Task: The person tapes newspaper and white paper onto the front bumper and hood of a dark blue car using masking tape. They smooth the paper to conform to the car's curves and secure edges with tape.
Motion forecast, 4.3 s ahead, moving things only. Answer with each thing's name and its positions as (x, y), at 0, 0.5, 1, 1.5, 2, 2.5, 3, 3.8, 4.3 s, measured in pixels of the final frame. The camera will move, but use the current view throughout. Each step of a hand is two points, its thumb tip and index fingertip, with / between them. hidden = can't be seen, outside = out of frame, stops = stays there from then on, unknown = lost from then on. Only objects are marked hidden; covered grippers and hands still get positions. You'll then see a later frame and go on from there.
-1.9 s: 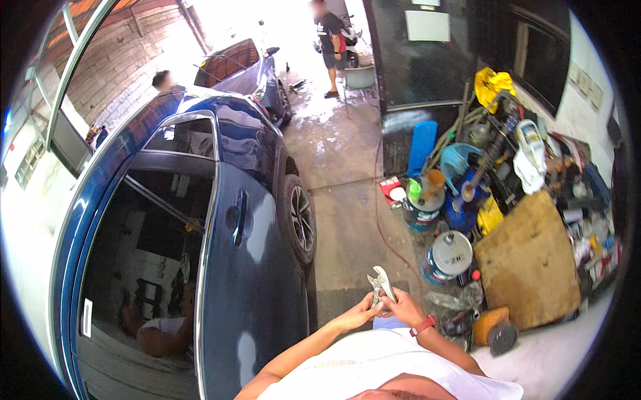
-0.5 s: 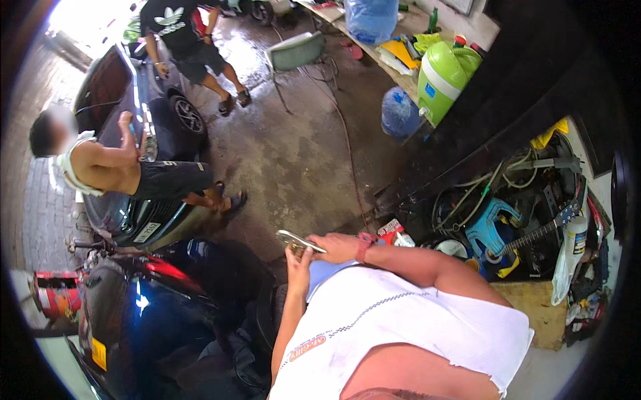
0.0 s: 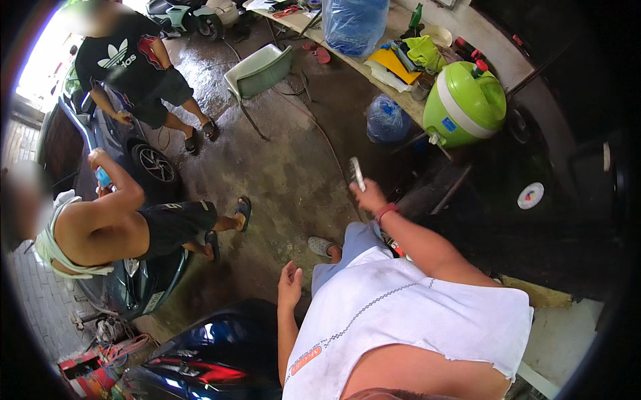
silver locking pliers: (358, 174) (383, 70) hidden hidden hidden hidden hidden hidden hidden
left hand: (298, 268)/(291, 261) (273, 312)/(274, 315) (307, 277)/(300, 285) (347, 281)/(346, 281) (393, 299)/(398, 292) (415, 312)/(410, 299) (438, 326)/(436, 313) (479, 369)/(477, 364) (496, 375)/(497, 371)
right hand: (350, 185)/(357, 188) (379, 71)/(385, 63) (397, 68)/(397, 60) (330, 208)/(327, 204) (287, 292)/(285, 284) (348, 377)/(346, 372) (396, 388)/(392, 383) outside outside

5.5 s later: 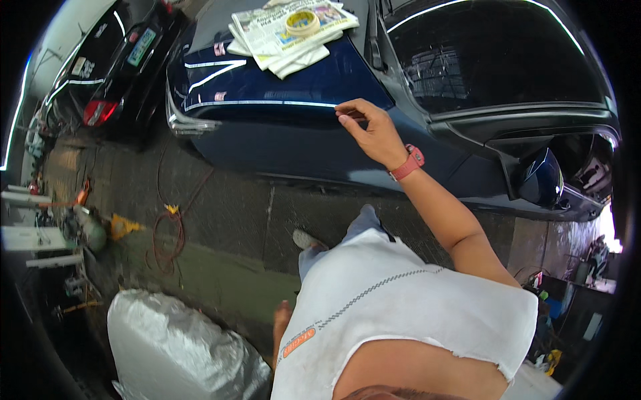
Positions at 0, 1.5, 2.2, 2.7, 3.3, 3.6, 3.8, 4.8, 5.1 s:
stack of newspapers: (288, 36) (281, 20) outside outside outside stops
masking tape roll with yellow core: (301, 20) (431, 136) (453, 217) (459, 159) (388, 7) (358, 4) (325, 9) hidden hidden
masking tape roll with yellow core: (303, 27) (419, 136) (443, 211) (445, 156) (381, 7) stops
large newspaper sheet: hidden hidden hidden hidden (283, 5) (271, 15) (267, 24) outside (247, 8)
folded newspaper section: hidden hidden (369, 4) (358, 3) (283, 6) (272, 16) (268, 25) (289, 52) (289, 48)
left hand: (286, 297)/(287, 304) (270, 34)/(272, 34) (345, 23)/(354, 5) (346, 20)/(349, 12) (246, 11)/(251, 9) (239, 16)/(254, 11) (259, 11)/(277, 6) (248, 19)/(276, 4) (212, 37)/(241, 17)
right hand: (343, 119)/(340, 110) (406, 160)/(417, 152) (426, 228)/(438, 225) (435, 179)/(446, 168) (391, 18)/(388, 16) outside (293, 8)/(316, 1) outside outside

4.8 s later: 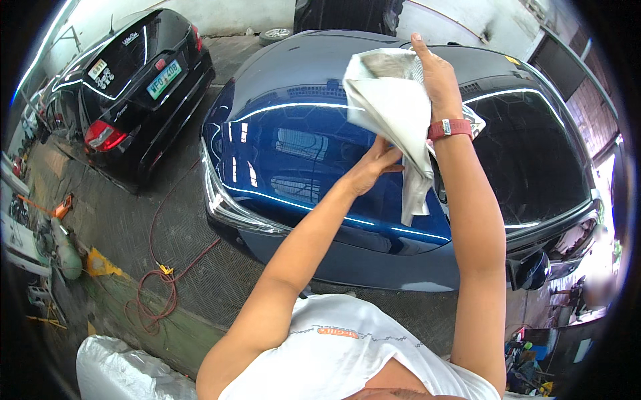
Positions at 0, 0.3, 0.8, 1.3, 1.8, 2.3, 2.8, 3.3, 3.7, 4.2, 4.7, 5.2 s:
masking tape roll with yellow core: hidden hidden hidden hidden hidden hidden hidden (418, 315) (382, 358) (387, 369) (283, 330) (274, 321)
large newspaper sheet: (393, 110) (377, 121) (467, 78) (539, 89) (543, 165) (518, 143) (461, 159) (326, 263) (306, 310) (291, 318) (245, 309) (234, 324)
folded newspaper section: (415, 190) (405, 179) (389, 162) (425, 109) (404, 123) (404, 123) (404, 123) (404, 123) hidden hidden hidden hidden
left hand: (399, 148)/(397, 125) (325, 132)/(355, 120) (363, 152)/(368, 146) (404, 109)/(404, 106) (464, 114)/(451, 99) (464, 122)/(466, 86) (314, 117)/(323, 92) (233, 234)/(227, 211) (230, 291)/(231, 279) (221, 283)/(224, 266) (223, 292)/(215, 272) (216, 318)/(223, 297)
right hand: (411, 37)/(407, 57) (449, 31)/(448, 33) (541, 8)/(533, 2) unknown

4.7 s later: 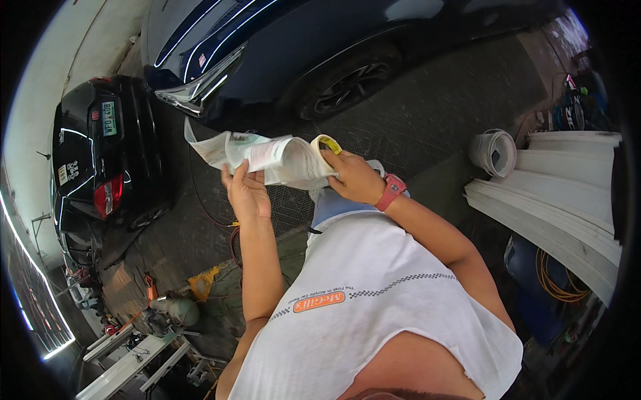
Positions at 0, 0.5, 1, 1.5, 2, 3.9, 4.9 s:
masking tape roll with yellow core: (327, 150) (301, 140) (308, 120) (339, 122) (293, 162) (243, 156) (310, 118)
large newspaper sheet: (275, 160) (269, 177) (265, 167) (269, 163) (299, 132) (230, 190) (207, 199)
left hand: (243, 162)/(229, 156) (250, 187)/(236, 158) (222, 160)/(215, 137) (225, 151)/(234, 135) (288, 146)/(286, 143) (220, 177)/(219, 158) (156, 201)/(166, 194)
right hand: (330, 181)/(322, 152) (310, 168)/(296, 144) (304, 155)/(304, 124) (340, 147)/(330, 131) (297, 183)/(289, 164) (231, 163)/(241, 155) (310, 132)/(297, 109)

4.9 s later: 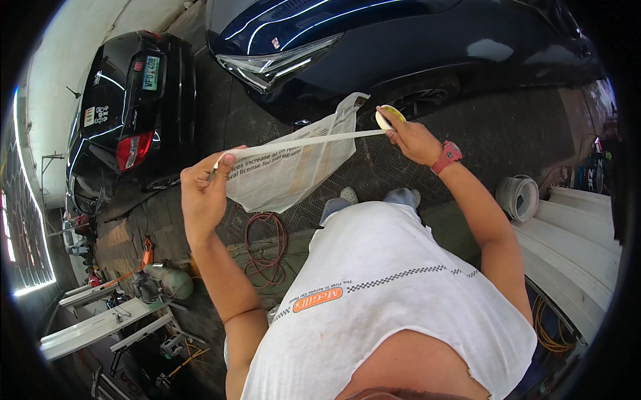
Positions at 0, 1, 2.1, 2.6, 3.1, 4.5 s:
masking tape roll with yellow core: (391, 119) hidden (349, 130) (368, 91) (348, 83) (315, 38)
large newspaper sheet: (290, 165) (257, 182) (309, 177) (301, 155) (280, 161) (292, 146)
left hand: (231, 152)/(240, 149) (158, 179)/(163, 172) (309, 149)/(308, 142) (265, 144)/(260, 141) (234, 150)/(229, 146) (274, 111)/(271, 103)
right hand: (387, 132)/(380, 107) (331, 134)/(338, 139) (332, 150)/(329, 133) (362, 98)/(348, 65) (338, 90)/(345, 85) (311, 69)/(306, 60)

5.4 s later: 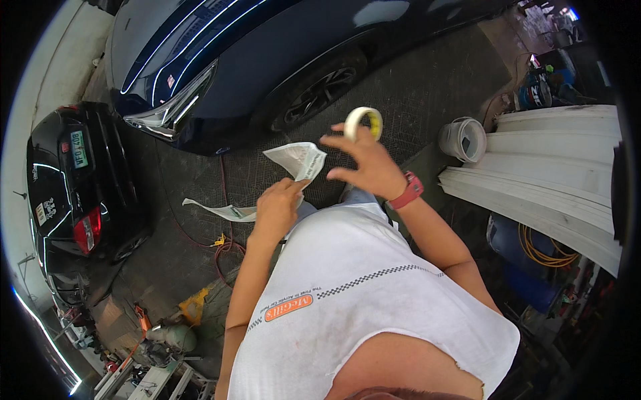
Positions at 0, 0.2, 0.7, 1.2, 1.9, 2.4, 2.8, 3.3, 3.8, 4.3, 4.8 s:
masking tape roll with yellow core: (364, 125) (353, 139) (379, 124) (392, 54) (380, 10) (362, 29) (368, 6) (383, 2) (381, 3) (375, 0) (366, 2)
large newspaper sheet: (298, 165) (317, 157) (351, 157) (348, 122) (329, 87) (334, 91) (356, 77) (326, 89) (324, 88) stops
left hand: (299, 194)/(306, 182) (321, 192)/(330, 177) (341, 178)/(342, 149) (306, 170)/(302, 171) (287, 125)/(275, 118) (314, 106)/(299, 99) (316, 119)/(313, 119) (260, 113)/(257, 118) (259, 113)/(257, 118) (259, 114)/(252, 124) (259, 115)/(258, 117)
right hand: (335, 170)/(328, 138) (339, 177)/(339, 167) (366, 153)/(370, 148) (379, 74)/(382, 69) (374, 21)/(380, 20) (383, 45)/(379, 42) (379, 22)/(383, 17) (371, 21)/(379, 20) (369, 22)/(378, 21) (365, 17)/(373, 17) (370, 24)/(376, 22)

